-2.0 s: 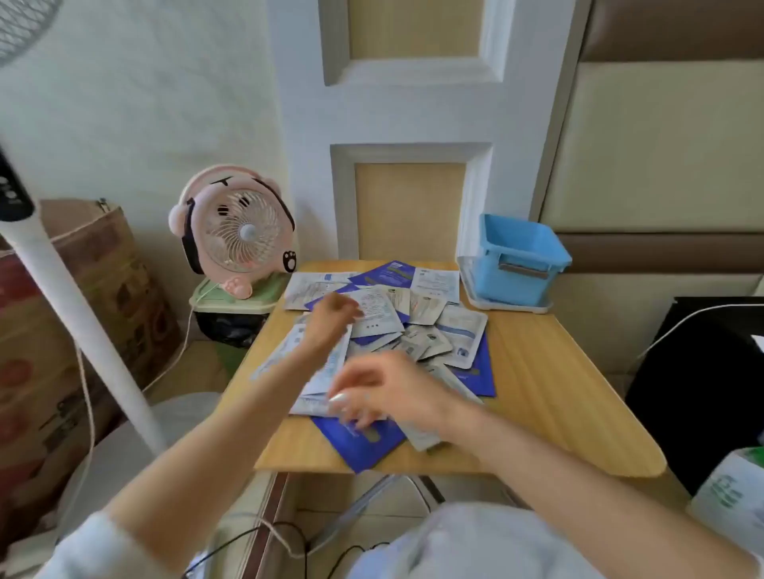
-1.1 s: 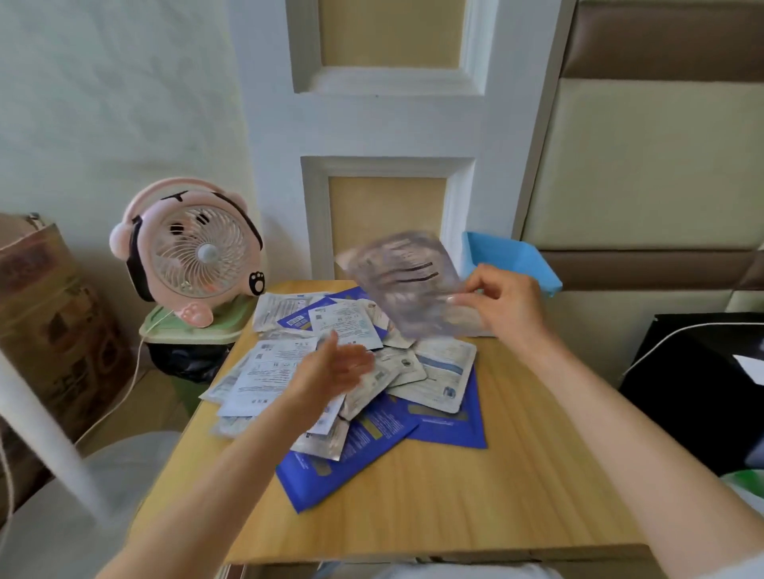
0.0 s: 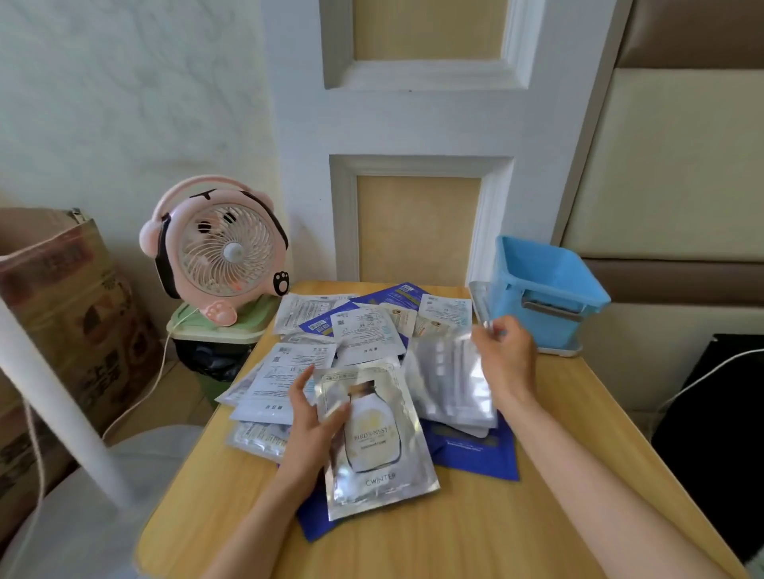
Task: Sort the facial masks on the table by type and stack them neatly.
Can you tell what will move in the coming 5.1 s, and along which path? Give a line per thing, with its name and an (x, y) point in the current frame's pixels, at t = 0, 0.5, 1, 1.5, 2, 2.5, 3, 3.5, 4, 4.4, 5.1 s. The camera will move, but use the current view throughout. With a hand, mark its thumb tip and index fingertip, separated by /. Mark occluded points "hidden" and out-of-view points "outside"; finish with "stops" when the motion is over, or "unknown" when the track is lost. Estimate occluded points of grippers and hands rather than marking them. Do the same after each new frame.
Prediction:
silver mask packet with bottle picture: (374, 436) (346, 515) (391, 506) (443, 531) (498, 558) (513, 550) (521, 569) (521, 569) (521, 569) hidden hidden
silver mask packet with bottle picture: (451, 380) (383, 432) (383, 435) (391, 442) (499, 474) (510, 477) (557, 572) (557, 572) (557, 572) hidden hidden
silver mask packet with bottle picture: (260, 439) (260, 439) (260, 439) (260, 439) (260, 439) (334, 458) (432, 423) (472, 479) (486, 460) (497, 477) (626, 475)
blue floral mask packet: (480, 449) (480, 449) (480, 449) (480, 449) hidden hidden hidden hidden hidden hidden (562, 459)
left hand: (348, 402)/(328, 370) (372, 413)/(360, 388) (357, 417)/(367, 404) (366, 428)/(373, 413) (462, 450)/(457, 396) (369, 497)/(355, 434) (384, 345)/(382, 354) (463, 436)/(440, 429) (453, 431)/(430, 399) (470, 478)/(434, 429) (518, 465)/(520, 431)
right hand: (475, 331)/(479, 339) (349, 475)/(345, 479) (445, 373)/(454, 361) (460, 411)/(455, 381) (490, 421)/(484, 395) (507, 424)/(509, 406) (443, 412)/(440, 397) (499, 444)/(480, 412) (516, 422)/(500, 422) (505, 456)/(520, 430) (625, 447)/(618, 428)

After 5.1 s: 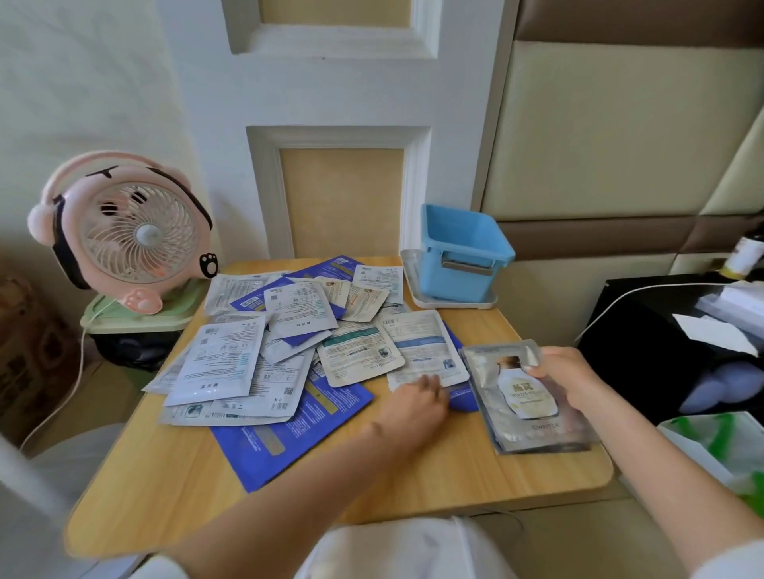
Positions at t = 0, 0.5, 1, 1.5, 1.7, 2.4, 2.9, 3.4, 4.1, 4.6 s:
silver mask packet with bottle picture: (525, 398) (512, 389) (510, 400) (507, 430) (507, 430) (507, 430) (510, 435) (530, 424) (529, 415) (529, 415)
blue floral mask packet: (458, 384) (417, 378) (430, 458) (434, 446) stops
blue floral mask packet: (290, 427) (290, 427) (290, 427) (290, 427) (305, 421) (304, 370) (419, 455) (443, 459) (415, 467) (415, 467)
white mask packet with teal label: (260, 396) (260, 396) (260, 396) (260, 396) (260, 396) (260, 396) (260, 396) (260, 396) (300, 387) (325, 357)
left hand: (439, 403)/(441, 375) (367, 302)/(379, 306) (382, 378)/(390, 381) (382, 370)/(374, 350) (333, 441)/(315, 418) (342, 311)/(353, 298) (401, 428)/(390, 401) (405, 420)/(371, 385) (307, 432)/(292, 427) (245, 393)/(224, 374)
right hand: (527, 377)/(523, 363) (509, 364)/(517, 343) (473, 366)/(479, 344) (443, 350)/(445, 337) (398, 335)/(409, 327) (341, 350)/(336, 335) (450, 385)/(461, 349) (469, 379)/(481, 351) (334, 401)/(296, 390) (348, 339)/(338, 331)

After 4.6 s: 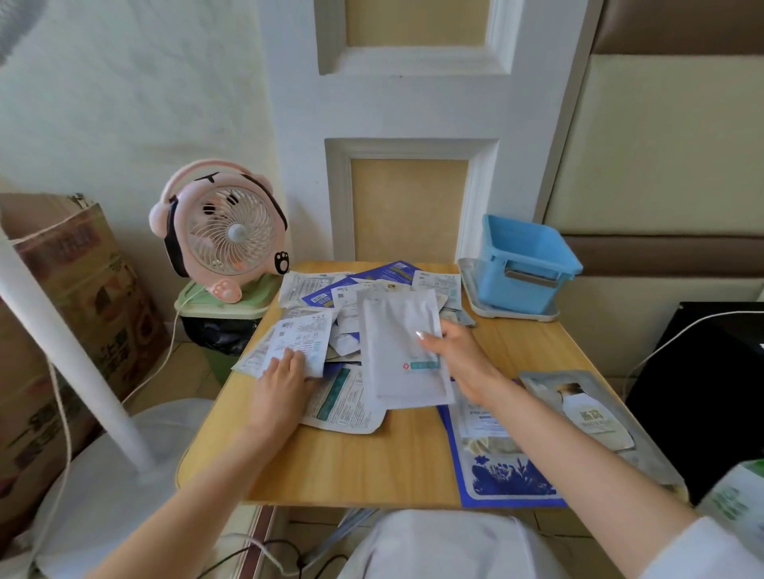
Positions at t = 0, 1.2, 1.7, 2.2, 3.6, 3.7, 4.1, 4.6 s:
white mask packet with teal label: (403, 349) (391, 498) stops
white mask packet with teal label: (294, 343) (440, 331) (383, 401) (387, 452) (415, 475) stops
white mask packet with teal label: (344, 344) (344, 344) (344, 344) (358, 342) (403, 418) (404, 423) (417, 439) (417, 439)
silver mask packet with bottle picture: (247, 362) (247, 362) (247, 362) (247, 362) (291, 339) (286, 340) (340, 319) (414, 388)
left hand: (317, 379)/(299, 360) (389, 369)/(393, 350) (387, 382)/(380, 370) (332, 356)/(332, 354) (294, 368)/(263, 349) (276, 373)/(271, 361) (289, 331)/(297, 334) (386, 326)/(385, 332)
right hand: (416, 337)/(407, 329) (479, 336)/(469, 323) (438, 330)/(424, 323) (369, 498)/(340, 431) (431, 388)/(420, 351) (377, 422)/(370, 375) (418, 318)/(402, 313) (427, 379)/(430, 375)

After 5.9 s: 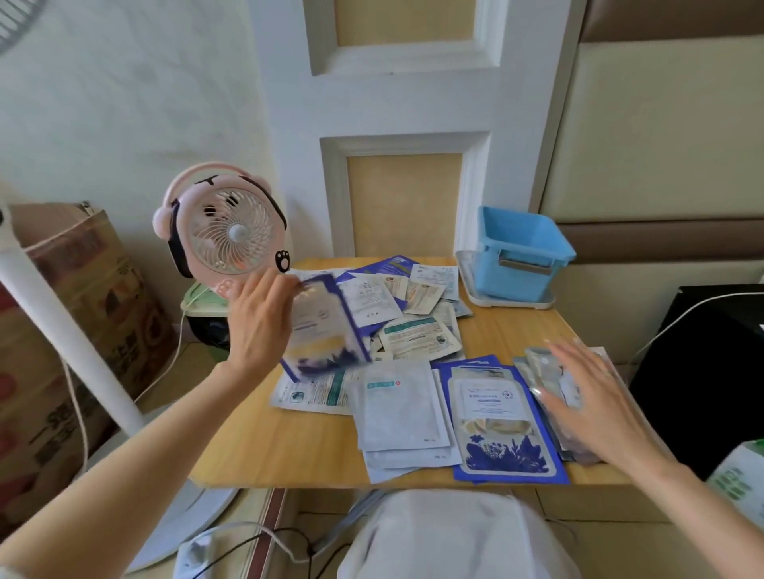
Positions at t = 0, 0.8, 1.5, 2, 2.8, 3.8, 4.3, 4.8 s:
silver mask packet with bottle picture: (573, 400) (573, 383) stops
blue floral mask packet: (320, 328) (493, 407) (492, 419) stops
green illustrated mask packet: (313, 392) (336, 382) (307, 322) (371, 349) (308, 422) (303, 423) hidden hidden
green illustrated mask packet: (419, 339) (419, 339) (419, 339) (418, 339) (417, 338) (347, 313) (310, 413) (309, 419)
left hand: (294, 290)/(295, 287) (344, 408)/(322, 351) (254, 311)/(259, 311) (341, 308)/(340, 313) (307, 411)/(264, 363) (326, 305)/(327, 303) (313, 382)/(278, 366) (307, 331)/(300, 320)
right hand: (533, 391)/(543, 341) (505, 404)/(517, 357) (432, 398)/(439, 354) (426, 343)/(432, 310) (438, 340)/(450, 332) (433, 272)/(420, 263) (395, 325)/(389, 314) (353, 338)/(365, 301)

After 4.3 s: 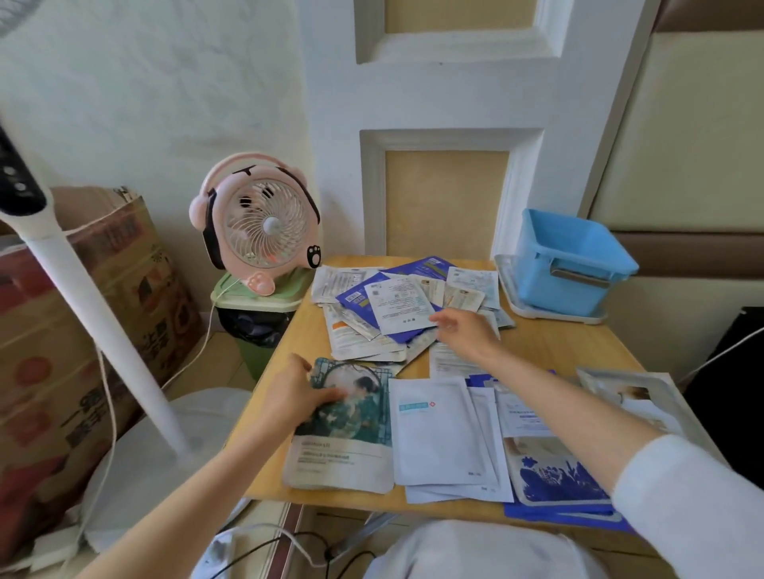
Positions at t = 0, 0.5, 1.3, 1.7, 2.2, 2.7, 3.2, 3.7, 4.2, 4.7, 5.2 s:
green illustrated mask packet: (344, 424) (344, 430) (344, 430) (344, 430) (344, 430) (344, 430) (332, 438) (322, 453) stops
white mask packet with teal label: (400, 306) (396, 305) (400, 309) (404, 307) (441, 438) (440, 440) (430, 447) stops
orange illustrated mask packet: (463, 300) (463, 300) (463, 300) (463, 300) (463, 300) (463, 300) (461, 303) (482, 271) (392, 308) (286, 338) (310, 343)
orange illustrated mask packet: (358, 339) (358, 339) (358, 339) (358, 339) (358, 339) (358, 339) (358, 339) (358, 339) (353, 337) (349, 335) (377, 325)
left hand: (348, 390)/(311, 370) (342, 334)/(335, 321) (384, 346)/(377, 314) (395, 325)/(390, 308) (395, 408)/(385, 413) (413, 399)/(408, 388) (353, 436)/(366, 377) (358, 429)/(363, 385) (372, 311)/(371, 307) (274, 353)/(251, 339) (299, 357)/(277, 337)
right hand: (435, 334)/(428, 320) (387, 343)/(401, 304) (412, 345)/(411, 314) (435, 303)/(432, 309) (464, 386)/(461, 388) (474, 374)/(475, 365) (475, 323)/(455, 303) (508, 231)/(503, 234) (426, 256)/(419, 250) (345, 366)/(329, 345) (385, 339)/(371, 333)

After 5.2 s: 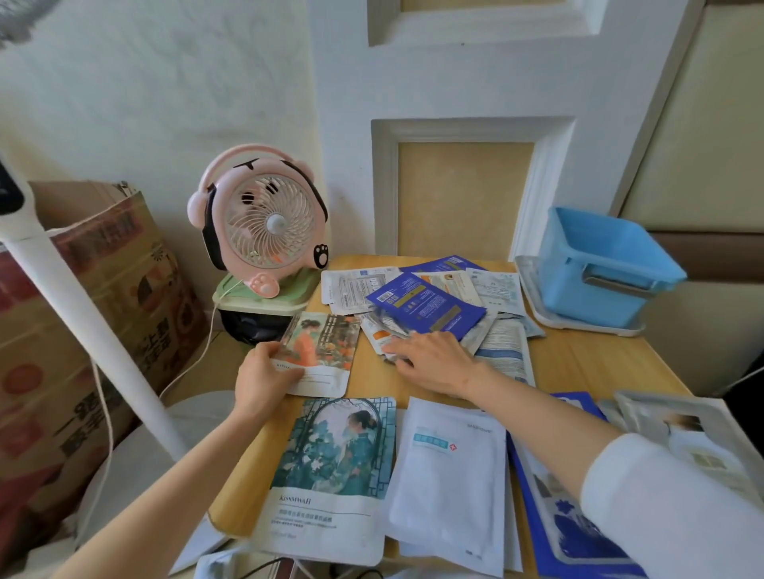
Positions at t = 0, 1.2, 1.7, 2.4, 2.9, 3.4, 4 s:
orange illustrated mask packet: (314, 355) (317, 380) (317, 380) hidden hidden hidden hidden
orange illustrated mask packet: (388, 338) (376, 299) (318, 312) (324, 359) (334, 365) stops
blue floral mask packet: (426, 307) (426, 307) (426, 307) (436, 305) (470, 271) (558, 381) (619, 508)
left hand: (302, 369)/(279, 346) (300, 265)/(359, 281) (316, 314)/(313, 308) (353, 373)/(350, 326) (363, 242)/(372, 236) (502, 373)/(504, 368) (559, 460)/(555, 452)
right hand: (396, 352)/(381, 343) (413, 326)/(402, 303) (423, 262)/(421, 229) (468, 322)/(470, 329) (533, 201)/(521, 210) (525, 305)/(519, 277) (542, 419)/(536, 401)

